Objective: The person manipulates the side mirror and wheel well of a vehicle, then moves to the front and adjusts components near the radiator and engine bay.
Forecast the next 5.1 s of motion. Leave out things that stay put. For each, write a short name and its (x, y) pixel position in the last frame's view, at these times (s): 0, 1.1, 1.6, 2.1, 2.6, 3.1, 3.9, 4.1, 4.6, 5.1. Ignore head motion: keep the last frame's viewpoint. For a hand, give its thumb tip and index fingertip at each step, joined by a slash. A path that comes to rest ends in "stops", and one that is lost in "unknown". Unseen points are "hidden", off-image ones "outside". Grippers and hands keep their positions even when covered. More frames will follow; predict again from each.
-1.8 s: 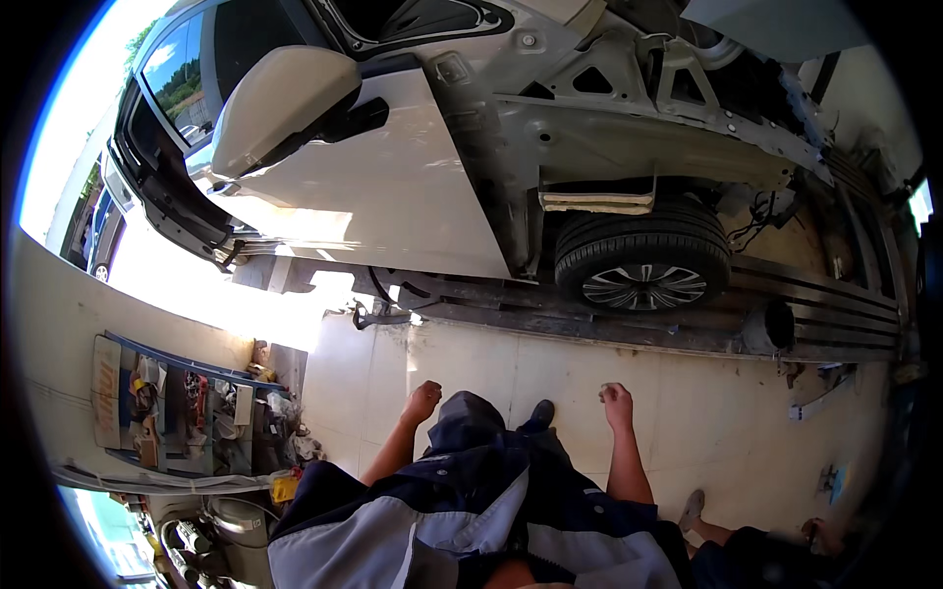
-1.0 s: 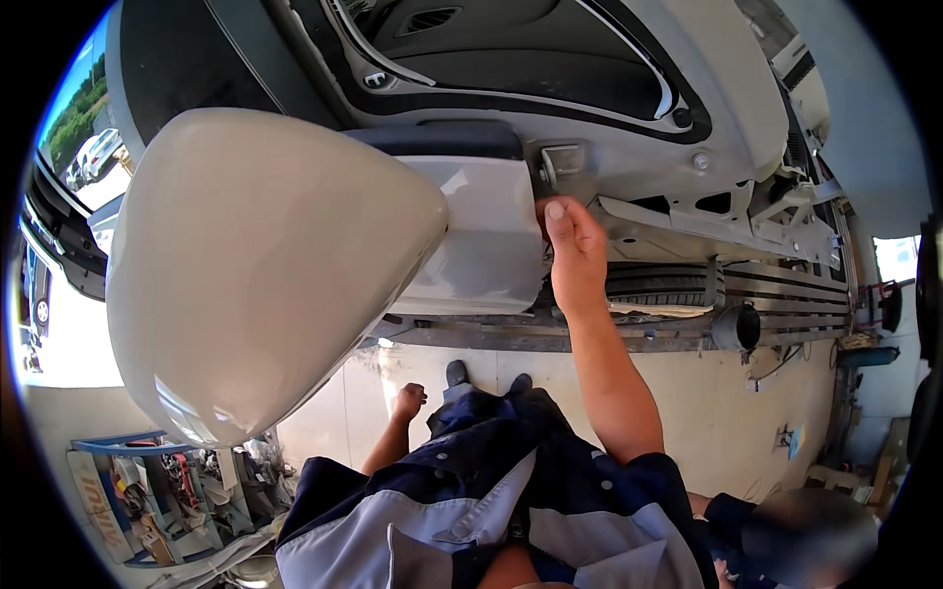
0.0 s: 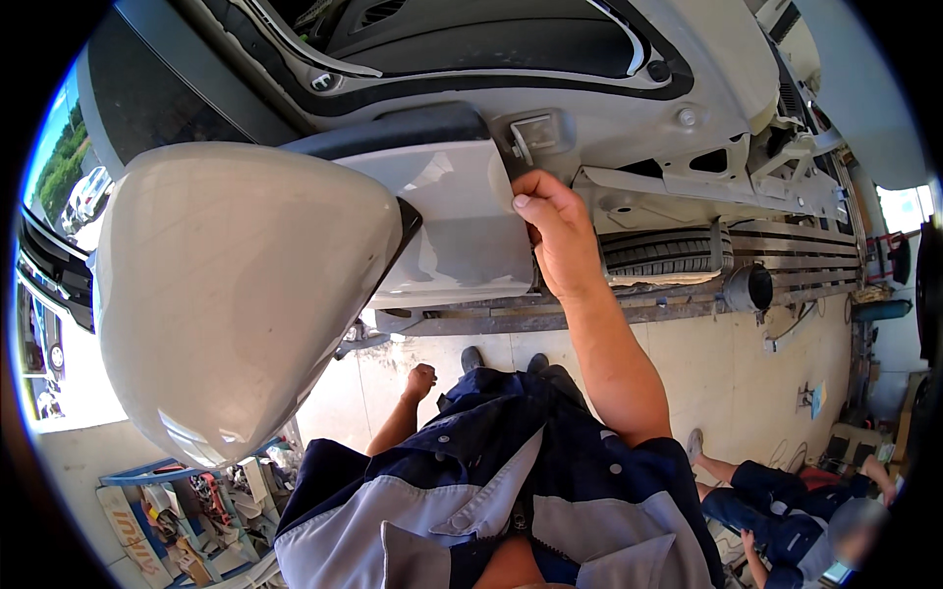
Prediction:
left hand: (432, 368)/(434, 372) (437, 368)/(438, 368) (436, 367)/(439, 371) (435, 367)/(439, 370) (435, 365)/(438, 367) (433, 365)/(436, 367) (432, 369)/(434, 370) (430, 369)/(432, 371) (458, 382)/(457, 383) (466, 390)/(462, 391)
right hand: (519, 201)/(508, 203) (517, 197)/(502, 197) (523, 206)/(504, 199) (521, 205)/(505, 202) (522, 202)/(504, 201) (499, 207)/(501, 211) (490, 213)/(492, 211) (531, 258)/(521, 242) (601, 363)/(604, 362) (605, 347)/(603, 351)

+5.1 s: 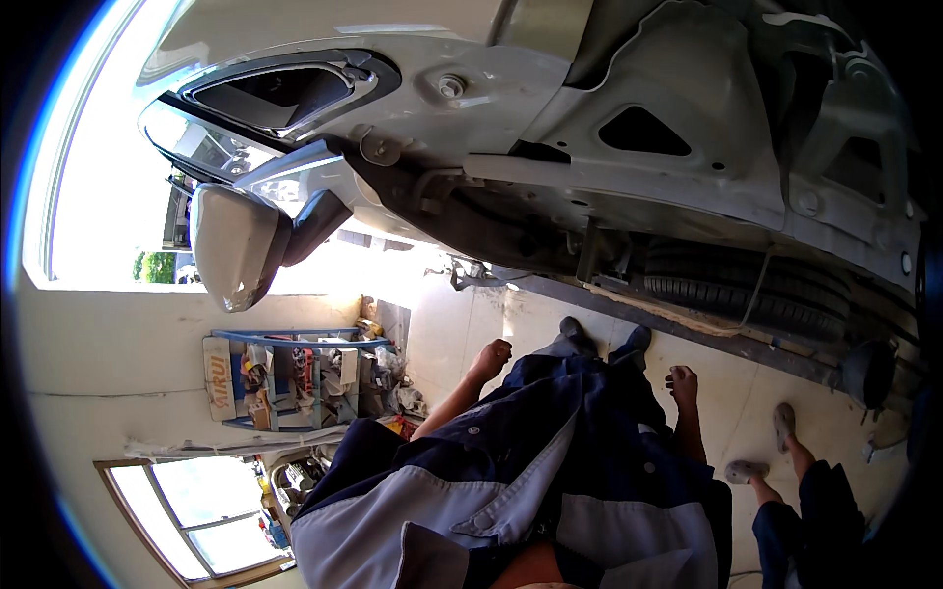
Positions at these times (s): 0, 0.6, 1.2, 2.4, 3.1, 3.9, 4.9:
left hand: (509, 349)/(510, 349) (513, 351)/(514, 352) (516, 350)/(517, 351) (520, 350)/(521, 349) (526, 356)/(526, 355) stops

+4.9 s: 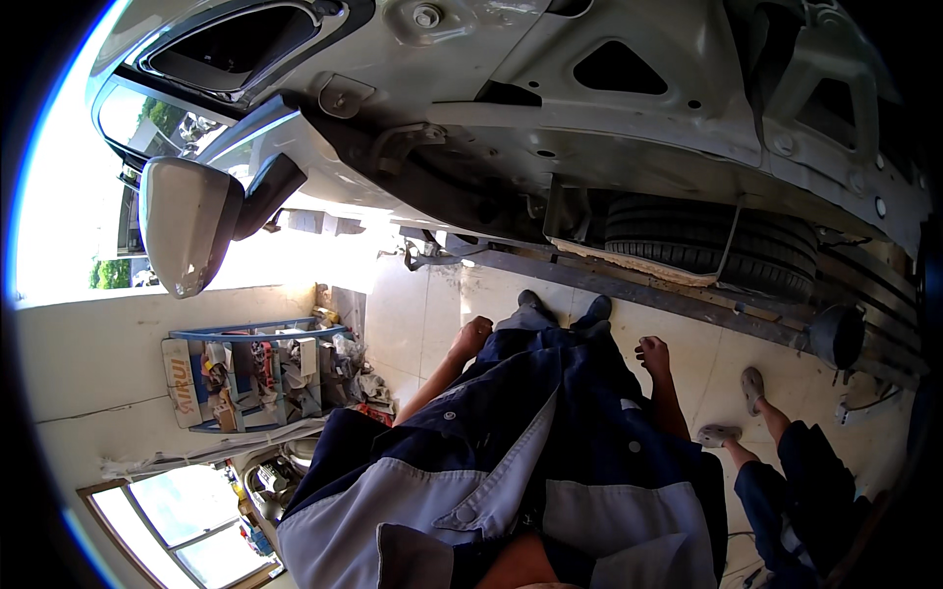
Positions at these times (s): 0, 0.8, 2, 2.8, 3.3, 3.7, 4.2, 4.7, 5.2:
left hand: (489, 327)/(489, 330) (529, 267)/(527, 253) (585, 251)/(586, 247) (631, 269)/(624, 249) (640, 271)/(628, 255) (635, 275)/(624, 260) (629, 272)/(632, 254) (632, 277)/(630, 260) (675, 269)/(665, 256)
right hand: (642, 338)/(640, 341) (683, 284)/(669, 263) (666, 279)/(654, 268) (737, 273)/(709, 251) (741, 270)/(713, 262) (739, 270)/(708, 272) (738, 258)/(710, 264) (738, 253)/(708, 263) (740, 258)/(716, 250)

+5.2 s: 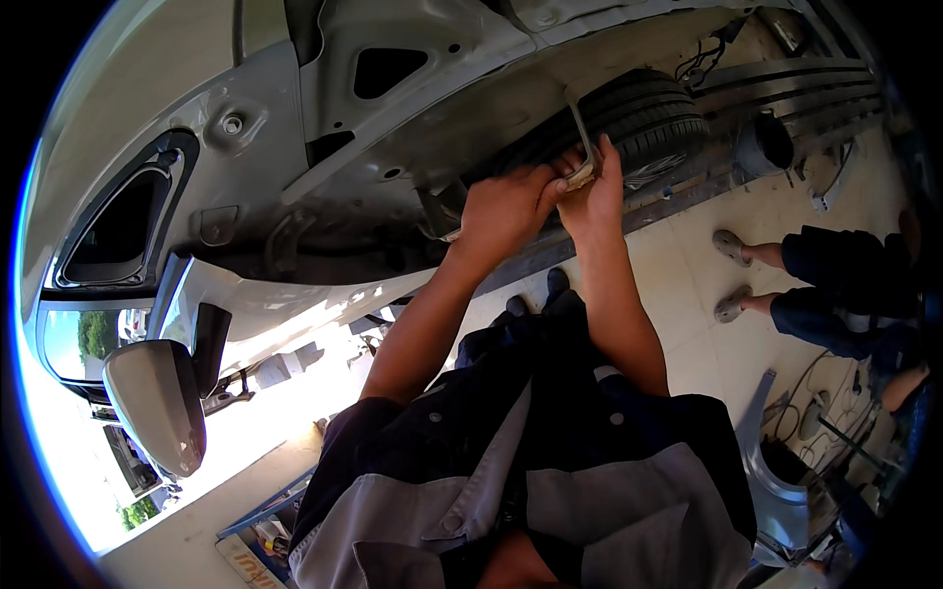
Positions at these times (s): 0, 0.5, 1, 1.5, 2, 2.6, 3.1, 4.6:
left hand: (557, 189)/(545, 186) (572, 188)/(573, 177) (571, 188)/(580, 173) (572, 191)/(570, 197) (522, 218)/(513, 193) (551, 200)/(529, 201) (555, 196)/(542, 198) (569, 190)/(553, 191)
right hand: (607, 140)/(583, 151) (596, 180)/(587, 160) (606, 183)/(588, 166) (604, 181)/(587, 185) (610, 175)/(584, 172) (601, 167)/(585, 171) (577, 182)/(576, 179) (583, 178)/(575, 179)

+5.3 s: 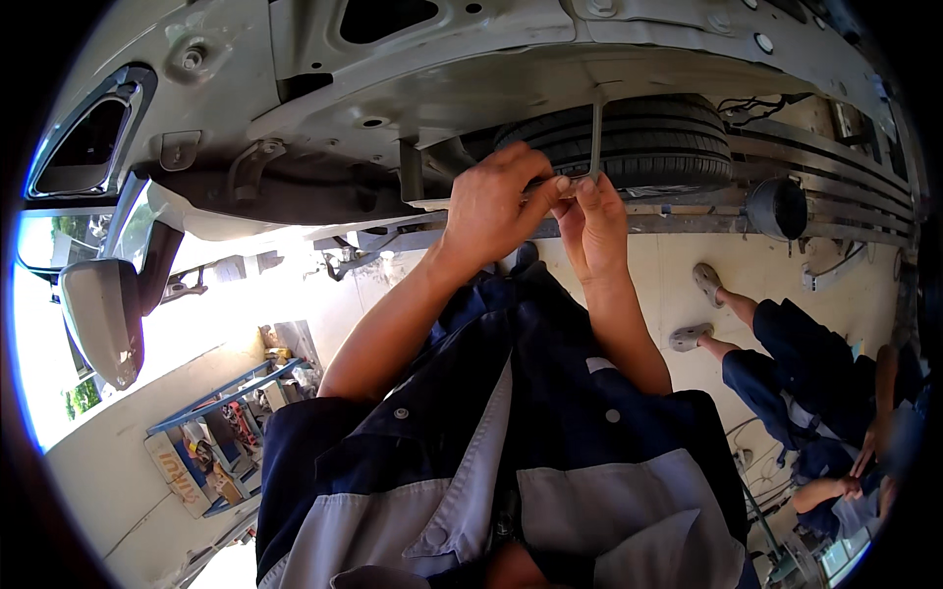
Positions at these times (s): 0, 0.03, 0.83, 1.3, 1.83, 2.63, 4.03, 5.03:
beige metal fender bracket: (507, 197) (507, 196) (498, 197) (491, 199) (509, 197) (509, 201) (506, 173) (529, 178)
left hand: (560, 190)/(545, 178) (559, 191)/(547, 175) (564, 199)/(567, 183) (414, 218)/(399, 197) (416, 168)/(434, 149) (418, 162)/(438, 149) (438, 374)/(437, 371) (330, 409)/(334, 407)
right hand: (591, 179)/(576, 180) (598, 177)/(578, 178) (615, 175)/(592, 172) (637, 175)/(608, 161) (632, 159)/(637, 140) (660, 159)/(628, 130) (638, 153)/(635, 129) (246, 215)/(250, 178)

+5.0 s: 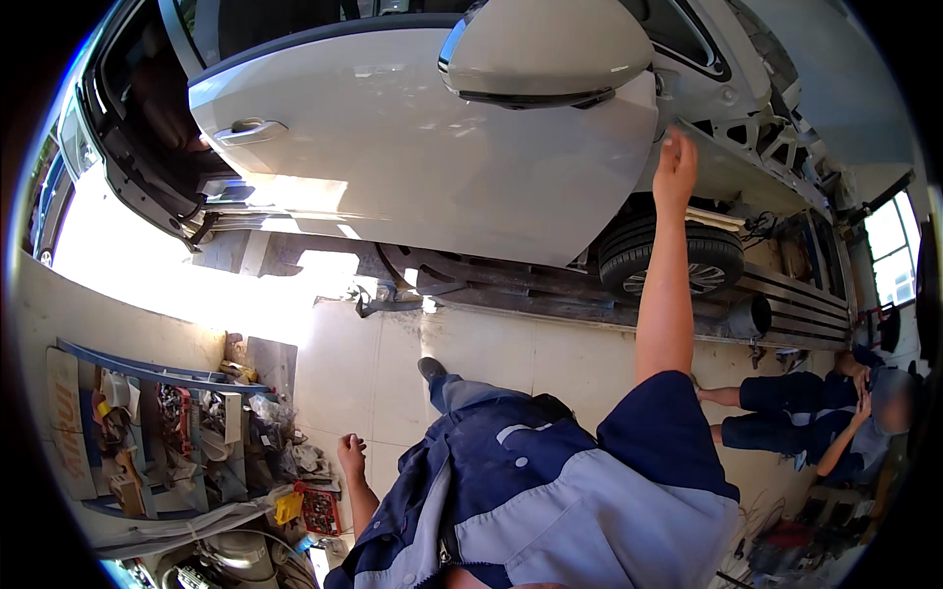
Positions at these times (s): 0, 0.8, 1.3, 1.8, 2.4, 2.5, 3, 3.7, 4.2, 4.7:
left hand: (355, 437)/(356, 437) (290, 374)/(293, 375) (238, 365)/(242, 367) (179, 309)/(180, 312) (110, 213)/(103, 203) (114, 212)/(109, 201) (114, 214)/(113, 203) (115, 206)/(110, 205) (98, 222)/(99, 225) (159, 277)/(160, 282)
right hand: (665, 143)/(668, 132) (624, 201)/(628, 208) (337, 269)/(342, 267) (207, 130)/(210, 128) (212, 87)/(220, 70) (213, 88)/(220, 69) (209, 92)/(214, 73) (209, 92)/(215, 71) (204, 94)/(213, 74) (199, 96)/(212, 75)

